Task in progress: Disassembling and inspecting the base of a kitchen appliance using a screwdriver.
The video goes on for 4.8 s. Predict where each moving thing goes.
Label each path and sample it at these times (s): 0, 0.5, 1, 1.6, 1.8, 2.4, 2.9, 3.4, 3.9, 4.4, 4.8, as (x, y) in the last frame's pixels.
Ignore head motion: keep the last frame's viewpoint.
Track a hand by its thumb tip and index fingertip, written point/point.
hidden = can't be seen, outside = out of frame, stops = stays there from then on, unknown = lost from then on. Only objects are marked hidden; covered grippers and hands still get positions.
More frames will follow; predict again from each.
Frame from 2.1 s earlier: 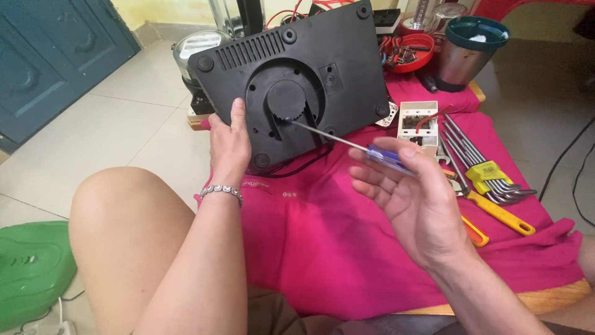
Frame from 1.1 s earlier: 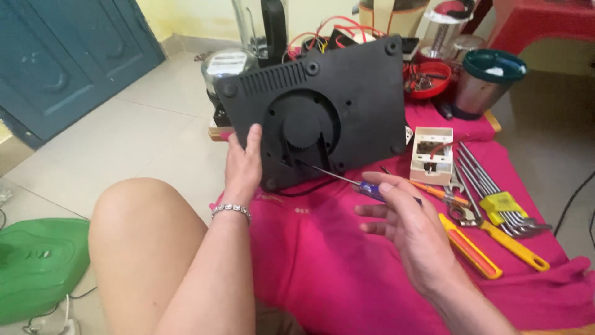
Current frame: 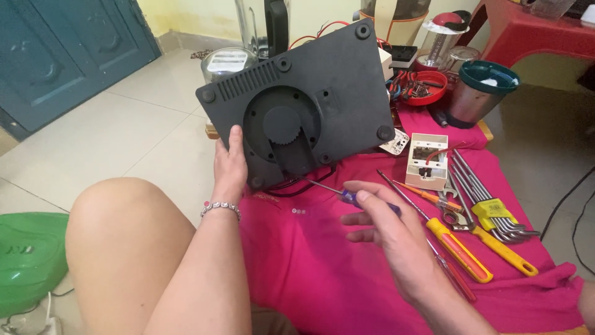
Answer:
purple-handled screwdriver: (344, 195) (367, 186) (414, 210) (371, 223) (367, 234) stops
left hand: (235, 129)/(233, 138) (230, 124)/(229, 138) (229, 122)/(226, 137) (230, 123)/(227, 138) (232, 120)/(227, 137) (235, 121)/(230, 137) (234, 121)/(231, 137) (241, 119)/(232, 136) (248, 119)/(235, 134) stops
right hand: (363, 196)/(342, 188) (389, 191)/(369, 175) (415, 238)/(411, 209) (361, 269)/(359, 238) (353, 242)/(351, 220) (330, 171)/(331, 156) (331, 173)/(331, 155) (334, 177)/(335, 157) (335, 181)/(337, 160) (336, 183)/(338, 160) (357, 190)/(357, 167)

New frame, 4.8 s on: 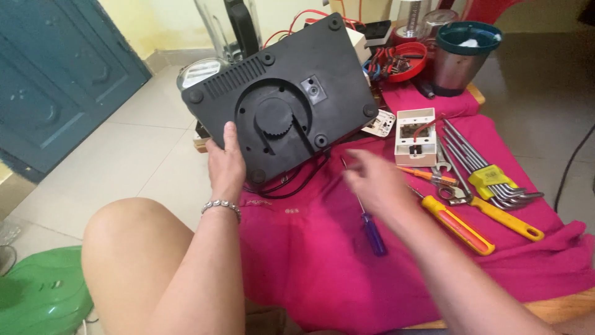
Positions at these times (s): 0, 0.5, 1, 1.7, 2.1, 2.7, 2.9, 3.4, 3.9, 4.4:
black induction cooker: (281, 100) (279, 103) (278, 105) (288, 115) (292, 119) (292, 122) (293, 124) (291, 125) (292, 125) (296, 128)
yellow and orange screwdriver: (433, 205) (433, 205) (444, 203) (413, 212) (404, 216) (400, 216) (400, 212) (399, 216) (390, 216) (402, 212)
left hand: (230, 121)/(224, 139) (244, 128)/(225, 140) (245, 130)/(226, 143) (258, 141)/(238, 152) (264, 147)/(241, 158) (264, 150)/(240, 157) (264, 150)/(240, 158) (262, 150)/(239, 154) (263, 146)/(238, 153) (264, 145)/(237, 149)
right hand: (351, 176)/(350, 152) (432, 208)/(449, 199) (454, 218)/(475, 212) (437, 226)/(429, 221) (425, 220)/(412, 223) (427, 216)/(406, 220) (412, 226)/(412, 204) (429, 217)/(405, 217) (400, 242)/(394, 211) (426, 206)/(418, 225)

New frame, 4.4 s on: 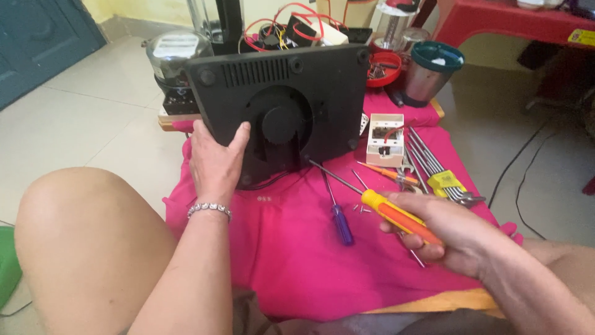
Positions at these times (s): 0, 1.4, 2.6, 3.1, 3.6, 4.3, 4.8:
black induction cooker: (279, 114) (241, 80) (253, 88) (251, 88) (252, 88) (266, 100) (267, 101)
yellow and orange screwdriver: (374, 200) (378, 214) (361, 207) (411, 204) stops
long red-handled screwdriver: (402, 237) (402, 237) (402, 237) (402, 237) (389, 199) (355, 180) (350, 185)
left hand: (245, 126)/(215, 128) (202, 104)/(185, 111) (213, 107)/(193, 113) (211, 106)/(194, 115) (216, 102)/(195, 119) (232, 112)/(206, 123) (236, 114)/(208, 122)
right hand: (395, 196)/(386, 213) (396, 225)/(374, 218) (374, 224)/(356, 216) (410, 213)/(418, 197) (394, 214)/(391, 199) (360, 190)/(353, 179) (354, 193)/(346, 185)

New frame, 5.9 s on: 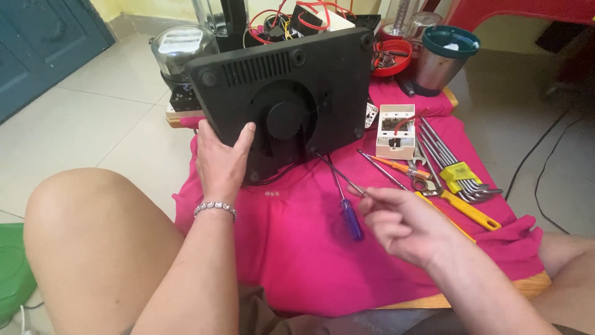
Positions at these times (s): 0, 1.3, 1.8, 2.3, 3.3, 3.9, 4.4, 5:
black induction cooker: (283, 104) (282, 103) (282, 106) (276, 101) (286, 104) (271, 95) (268, 90) (266, 82)
long red-handled screwdriver: (363, 193) (363, 197) (365, 197) (383, 198) (374, 176) (368, 158) (351, 151) (346, 151)
left hand: (253, 124)/(222, 128) (256, 130)/(224, 136) (282, 164)/(246, 189) (293, 151)/(304, 157) (296, 140)/(293, 152) (219, 80)/(174, 70) (213, 72)/(176, 63) (214, 56)/(163, 64)
right hand: (372, 193)/(366, 193) (372, 195)/(368, 195) (365, 200)/(357, 190) (382, 206)/(373, 190) (374, 185)/(368, 164) (368, 166)/(360, 145) (352, 159)/(344, 142) (346, 161)/(337, 144)

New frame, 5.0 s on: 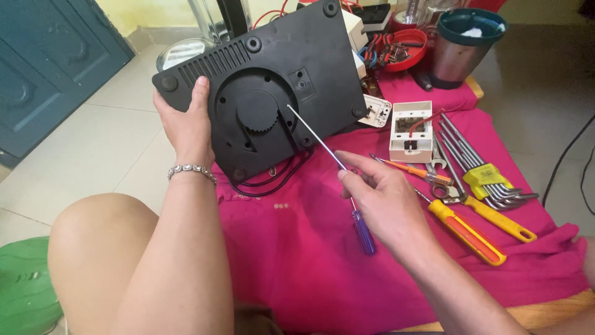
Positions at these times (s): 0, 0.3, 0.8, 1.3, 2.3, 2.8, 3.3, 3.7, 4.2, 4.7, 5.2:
black induction cooker: (265, 91) (264, 90) (268, 101) (277, 117) (271, 117) (267, 117) (274, 105) (278, 106) (278, 108) stops
long red-handled screwdriver: (345, 169) (339, 158) (333, 122) (358, 133) (333, 108) (333, 106) (334, 104) (345, 112) (323, 93) (341, 113) (348, 107)
left hand: (206, 73)/(158, 84) (203, 73)/(159, 83) (217, 85)/(163, 87) (231, 102)/(170, 93) (224, 120)/(167, 103) (220, 126)/(168, 103) (264, 73)/(253, 52) (285, 89)/(262, 67) (288, 93)/(262, 72) (284, 92)/(268, 56) (287, 93)/(270, 59)
right hand: (346, 179)/(336, 159) (342, 170)/(334, 150) (330, 130)/(322, 110) (357, 142)/(350, 126) (357, 98)/(327, 102) (338, 108)/(324, 100) (339, 102)/(330, 93) (352, 102)/(329, 100) (338, 116)/(330, 101) (352, 103)/(333, 99) (348, 113)/(337, 104)

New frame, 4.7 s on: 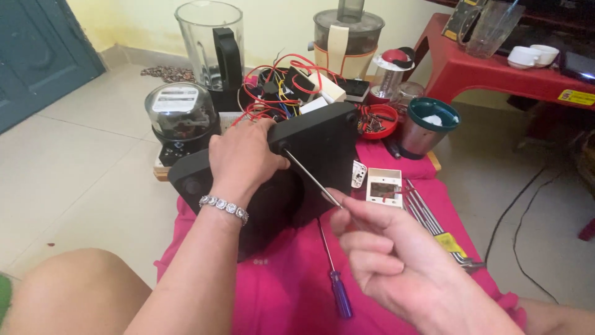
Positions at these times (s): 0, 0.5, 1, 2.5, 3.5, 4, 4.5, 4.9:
right hand: (353, 202)/(335, 193) (351, 214)/(337, 196) (342, 211)/(334, 190) (334, 215)/(336, 185) (338, 224)/(334, 189) (344, 222)/(334, 197) (340, 219)/(327, 194) (343, 210)/(323, 198)

